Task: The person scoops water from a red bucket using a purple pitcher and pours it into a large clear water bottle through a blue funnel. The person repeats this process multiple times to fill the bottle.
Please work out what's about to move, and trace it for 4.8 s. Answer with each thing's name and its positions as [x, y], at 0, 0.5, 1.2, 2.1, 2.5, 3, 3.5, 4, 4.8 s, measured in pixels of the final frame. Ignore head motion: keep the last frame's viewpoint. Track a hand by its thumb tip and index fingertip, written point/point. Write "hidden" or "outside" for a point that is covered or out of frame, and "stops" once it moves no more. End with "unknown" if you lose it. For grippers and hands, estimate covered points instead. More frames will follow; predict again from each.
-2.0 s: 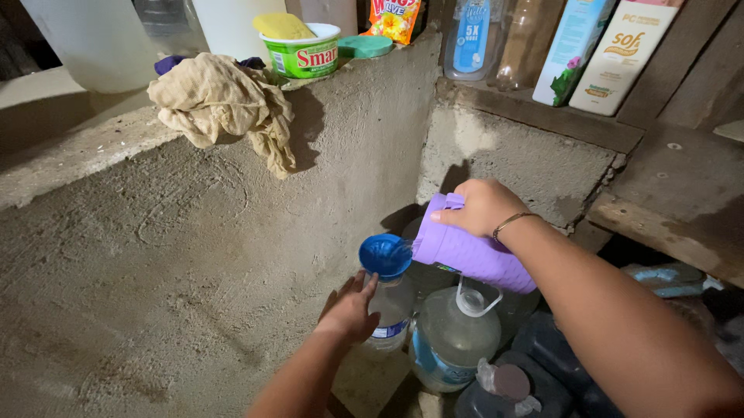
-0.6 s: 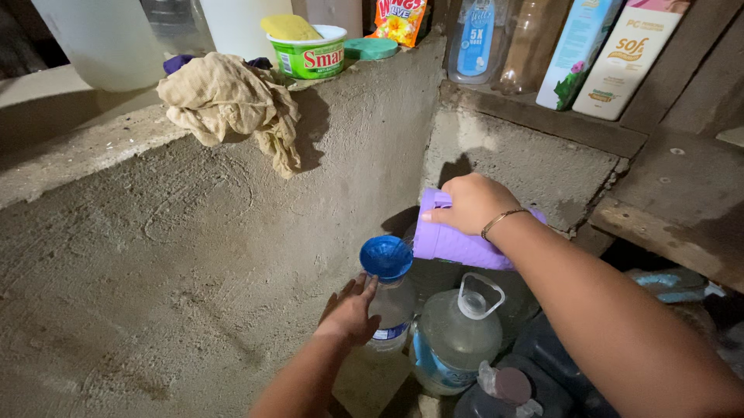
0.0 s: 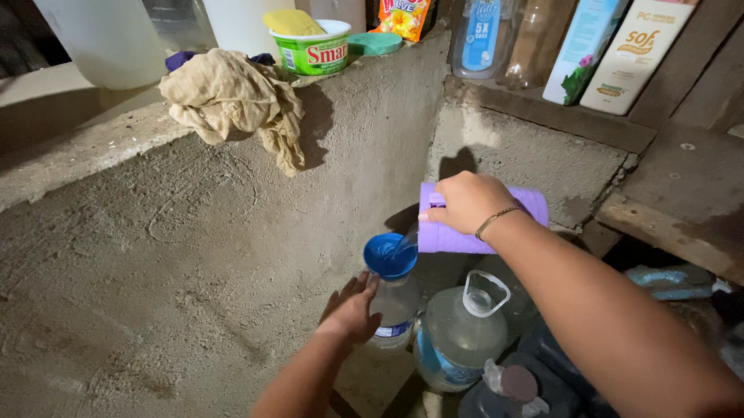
purple plastic pitcher: [481, 221] [473, 213] [482, 197] outside outside outside outside outside outside
left hand: [378, 317]/[376, 271] [375, 315]/[372, 271] [347, 291]/[336, 240] outside outside outside outside outside outside
right hand: [423, 219]/[442, 199] [419, 229]/[436, 216] [505, 192]/[509, 205] outside outside outside outside outside outside

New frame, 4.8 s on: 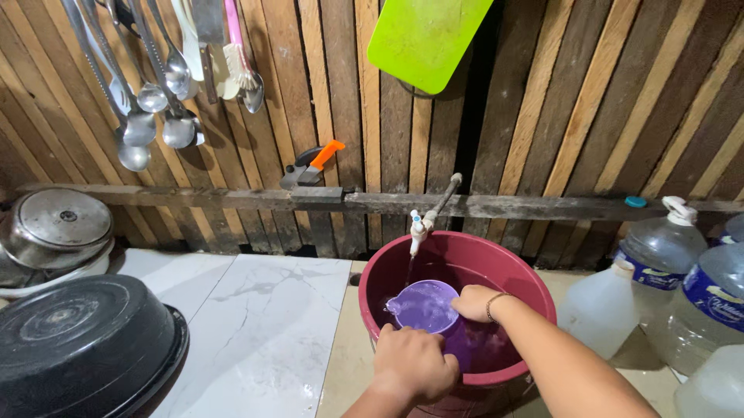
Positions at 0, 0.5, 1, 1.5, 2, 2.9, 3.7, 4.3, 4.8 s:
purple plastic pitcher: [432, 319] [459, 309] [533, 250] outside outside outside outside outside outside
left hand: [446, 358]/[433, 361] [447, 361]/[432, 364] [451, 358]/[436, 357] outside outside outside outside outside outside
right hand: [453, 304]/[468, 312] [467, 318]/[483, 313] [561, 245]/[560, 250] outside outside outside outside outside outside

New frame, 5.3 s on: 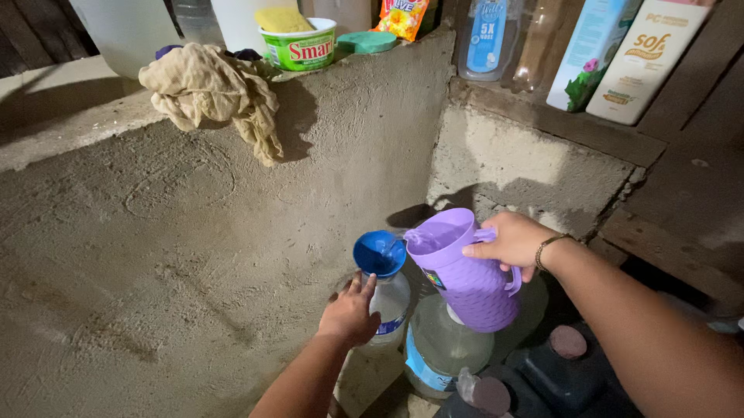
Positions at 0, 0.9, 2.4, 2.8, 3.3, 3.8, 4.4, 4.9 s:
purple plastic pitcher: [465, 269] [465, 270] [471, 266] [471, 263] [471, 262] [473, 261] [474, 256] [477, 253]
right hand: [466, 254]/[481, 252] [460, 254]/[476, 251] [453, 250]/[470, 236] [451, 247]/[471, 235] [449, 248]/[465, 222] [447, 244]/[463, 213] [446, 239]/[462, 204] [448, 234]/[465, 202]

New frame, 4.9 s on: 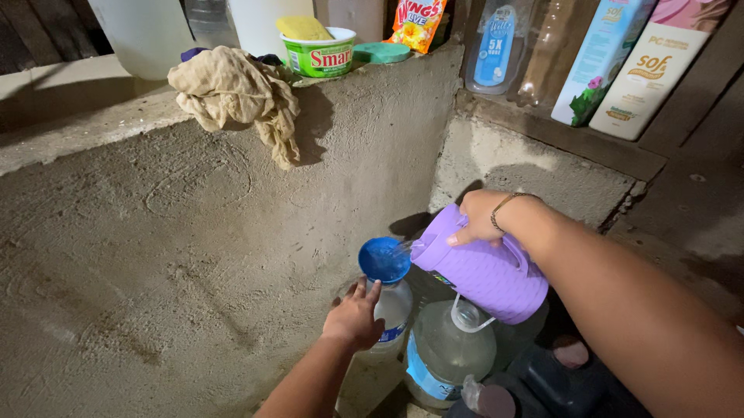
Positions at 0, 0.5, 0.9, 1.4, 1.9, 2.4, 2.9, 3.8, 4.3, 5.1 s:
purple plastic pitcher: [481, 265] [482, 261] [482, 260] [481, 258] [482, 256] [481, 254] [479, 252] [477, 244] [475, 237] [481, 218]
right hand: [454, 245]/[470, 214] [453, 242]/[468, 208] [452, 241]/[467, 207] [451, 240]/[465, 205] [449, 239]/[468, 207] [445, 239]/[478, 222] [441, 241]/[474, 222] [438, 238]/[451, 211] [439, 234]/[459, 207] [443, 232]/[456, 201]

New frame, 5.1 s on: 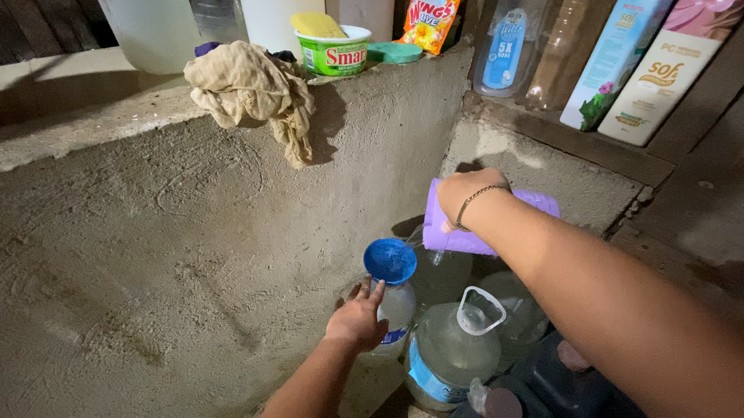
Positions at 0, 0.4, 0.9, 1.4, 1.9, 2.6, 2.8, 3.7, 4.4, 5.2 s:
purple plastic pitcher: [486, 221] [487, 215] [475, 209] [455, 198] [374, 8] outside outside outside outside outside
left hand: [384, 325]/[381, 279] [384, 325]/[380, 279] [382, 326]/[378, 278] [363, 311]/[357, 265] [32, 103]/[11, 35] outside outside outside outside outside
right hand: [448, 235]/[461, 203] [448, 235]/[454, 211] [439, 219]/[437, 212] [437, 226]/[446, 215] [432, 43]/[423, 86] outside outside outside outside outside

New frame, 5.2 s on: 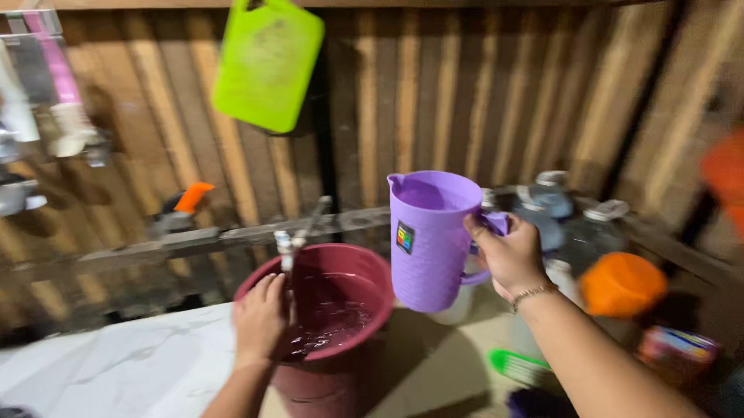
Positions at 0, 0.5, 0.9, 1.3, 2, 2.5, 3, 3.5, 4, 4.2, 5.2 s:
purple plastic pitcher: [432, 240] outside outside outside outside outside outside outside outside stops
left hand: [291, 291]/[282, 272] outside outside outside outside outside outside outside stops
right hand: [470, 218]/[479, 229] outside outside outside outside outside outside outside outside outside outside

